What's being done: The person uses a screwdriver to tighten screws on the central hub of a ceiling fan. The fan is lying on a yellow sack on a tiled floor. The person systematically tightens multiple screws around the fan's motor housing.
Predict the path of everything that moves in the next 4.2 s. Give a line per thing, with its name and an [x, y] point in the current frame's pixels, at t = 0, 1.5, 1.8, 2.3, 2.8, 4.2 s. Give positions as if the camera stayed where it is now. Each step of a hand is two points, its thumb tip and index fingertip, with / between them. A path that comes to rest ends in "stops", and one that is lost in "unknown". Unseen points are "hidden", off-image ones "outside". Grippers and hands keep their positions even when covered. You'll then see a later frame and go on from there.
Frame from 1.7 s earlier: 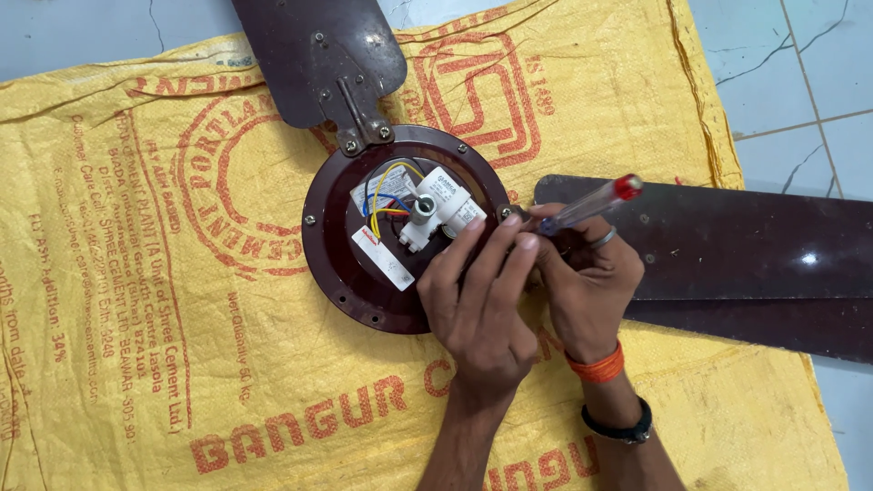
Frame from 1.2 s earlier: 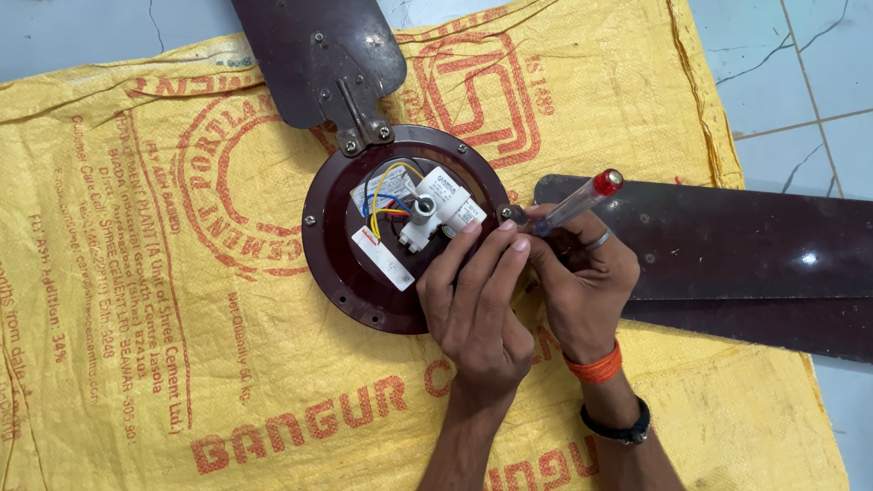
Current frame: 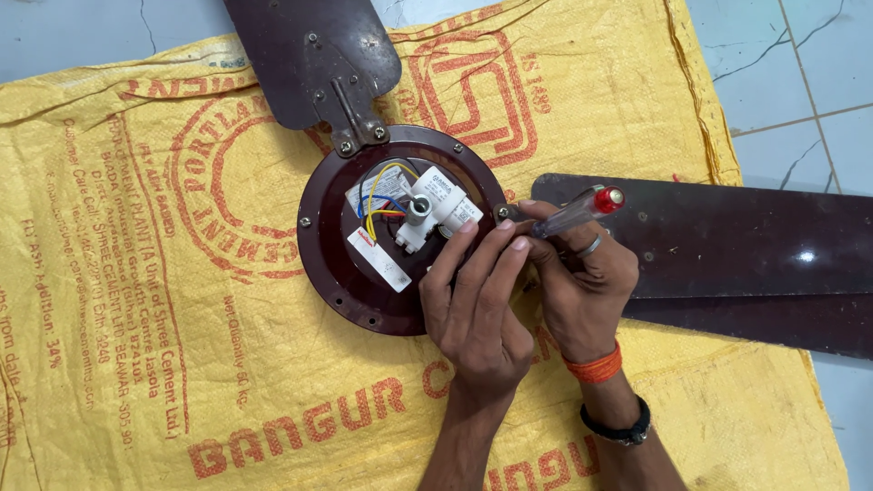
clear screwdriver with red cap: [559, 222] [541, 222] [552, 212] [553, 204] [542, 202] [547, 215]
left hand: [497, 271]/[518, 239] [500, 274]/[522, 236] [502, 273]/[520, 233] [505, 273]/[535, 232] [502, 266]/[538, 221] [489, 264]/[495, 229]
right hand: [526, 234]/[532, 207] [527, 242]/[527, 229] [529, 234]/[523, 217] [538, 232]/[526, 209] [537, 232]/[527, 230] [520, 238]/[522, 220]

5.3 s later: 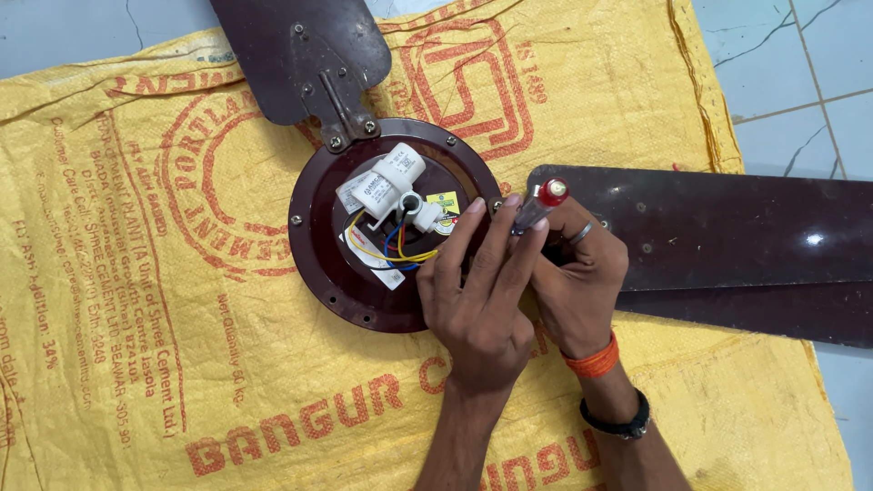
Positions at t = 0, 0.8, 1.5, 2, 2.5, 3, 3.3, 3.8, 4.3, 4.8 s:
clear screwdriver with red cap: [531, 213] [533, 205] [543, 205] [535, 211] [556, 197] [543, 207] [541, 211] [542, 211] [555, 189] [582, 185]
left hand: [495, 265]/[534, 217] [498, 266]/[530, 218] [491, 266]/[517, 224] [499, 266]/[529, 222] [495, 264]/[521, 225] [499, 263]/[523, 225] [502, 264]/[534, 222] [501, 260]/[538, 220] [483, 275]/[501, 236] [481, 269]/[490, 231]
right hand: [515, 232]/[523, 225] [527, 230]/[515, 222] [530, 230]/[522, 223] [517, 227]/[517, 227] [525, 223]/[525, 218] [528, 228]/[523, 221] [534, 230]/[524, 227] [521, 227]/[530, 233] [524, 225]/[564, 159] [544, 220]/[575, 164]

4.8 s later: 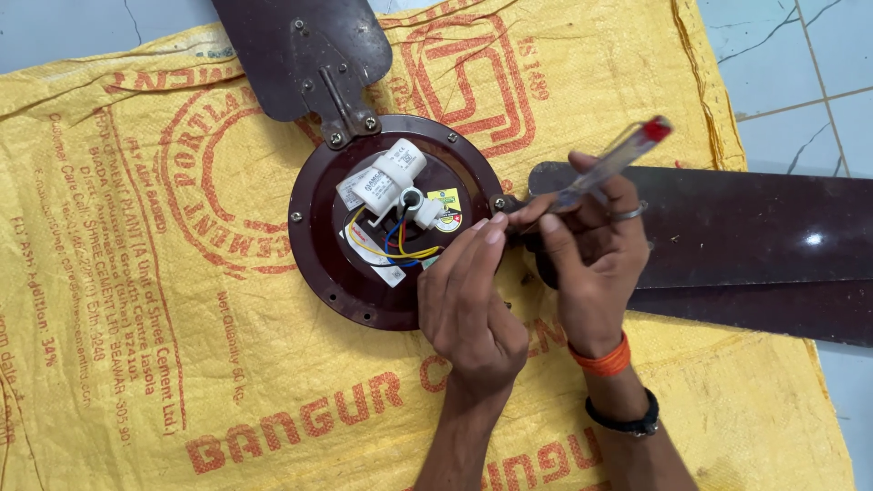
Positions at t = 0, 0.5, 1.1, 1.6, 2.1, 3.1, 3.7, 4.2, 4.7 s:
clear screwdriver with red cap: [584, 184] [574, 193] [553, 206] [538, 206] [533, 210] [534, 217] [528, 217] [524, 223] [529, 227]
left hand: [482, 268]/[491, 230] [473, 270]/[483, 234] [504, 262]/[534, 222] [509, 254]/[540, 215] [507, 255]/[537, 217] [504, 256]/[540, 220] [496, 258]/[537, 218] [500, 261]/[531, 225] [503, 257]/[544, 226]
right hand: [545, 218]/[577, 162] [533, 226]/[555, 173] [535, 230]/[538, 184] [521, 234]/[529, 197] [520, 229]/[519, 236] [511, 232]/[513, 216] [515, 240]/[509, 221] stops

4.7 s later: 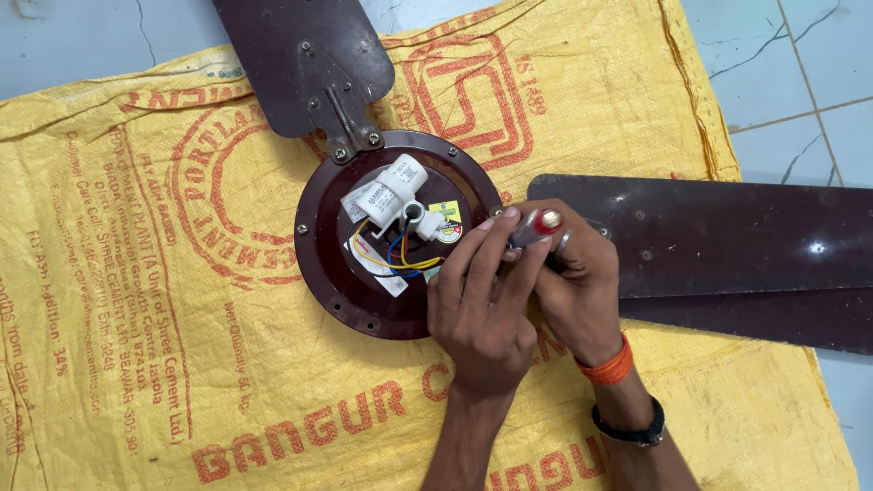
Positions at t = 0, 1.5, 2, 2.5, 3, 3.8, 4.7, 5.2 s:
clear screwdriver with red cap: [527, 236] [527, 233] [532, 220] [532, 222] [539, 220] [536, 233] [527, 232] [528, 227]
left hand: [501, 266]/[541, 234] [502, 264]/[537, 229] [501, 262]/[535, 226] [504, 263]/[535, 227] [498, 274]/[524, 240] [511, 270]/[547, 236] [505, 262]/[539, 232] [500, 265]/[537, 231]

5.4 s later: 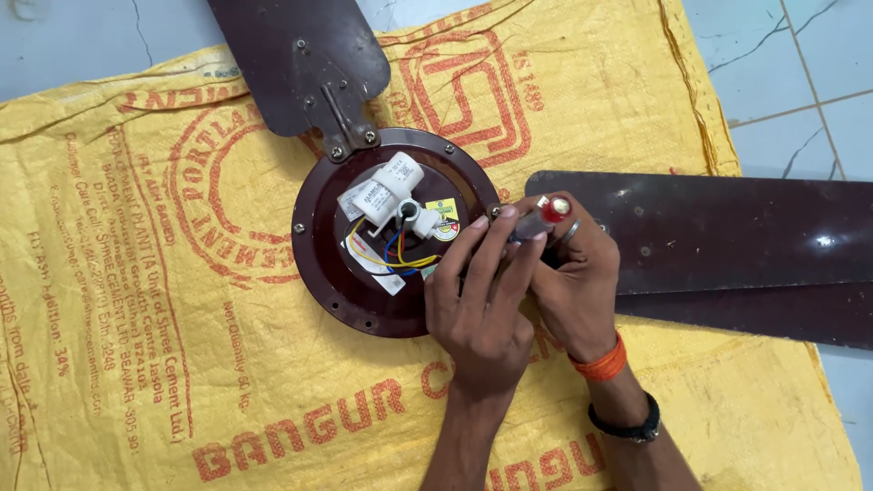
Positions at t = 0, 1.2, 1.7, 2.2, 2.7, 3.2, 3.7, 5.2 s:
clear screwdriver with red cap: [529, 226] [529, 232] [531, 228] [530, 231] [538, 227] [531, 217] [583, 165] [485, 206]
left hand: [497, 268]/[533, 230] [510, 255]/[540, 229] [513, 257]/[541, 228] [512, 257]/[541, 229] [499, 283]/[521, 242] [464, 294]/[479, 259] stops
right hand: [512, 237]/[512, 219] [511, 238]/[510, 221] [508, 241]/[512, 228] [515, 236]/[512, 226] [519, 238]/[508, 229] [514, 239]/[509, 218] [552, 221]/[580, 190] [506, 253]/[491, 225]

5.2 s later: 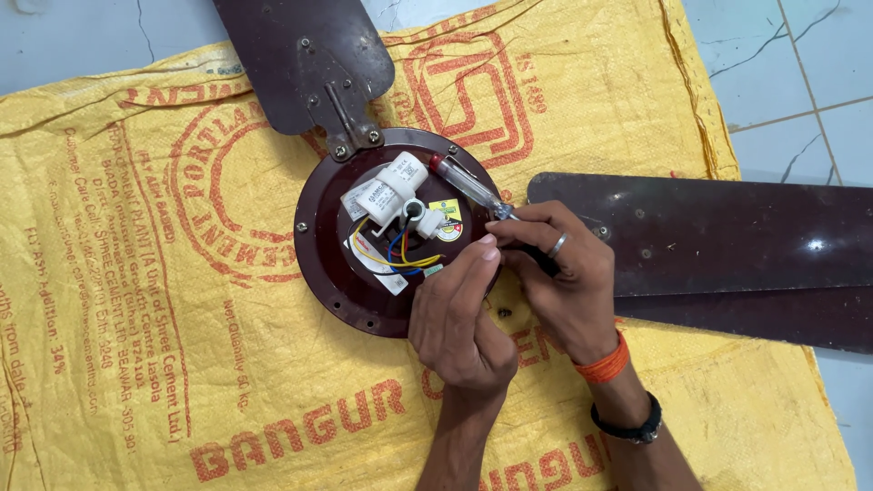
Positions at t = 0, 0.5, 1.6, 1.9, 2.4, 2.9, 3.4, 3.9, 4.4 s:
clear screwdriver with red cap: [488, 202] [491, 195] [520, 235] [542, 202] [542, 164] [520, 198] [537, 172] [575, 182] [585, 210]
left hand: [472, 285]/[488, 250] [473, 287]/[489, 250] [446, 288]/[440, 258] [451, 281]/[456, 253] [454, 279]/[459, 251] [479, 286]/[493, 261] [470, 276]/[478, 245] stops
right hand: [509, 249]/[495, 220] [514, 248]/[502, 220] [545, 289]/[540, 270] [616, 248]/[561, 238] [529, 228]/[530, 187] [522, 238]/[520, 215] [568, 209]/[545, 178] [540, 222]/[603, 177] [526, 227]/[532, 214]

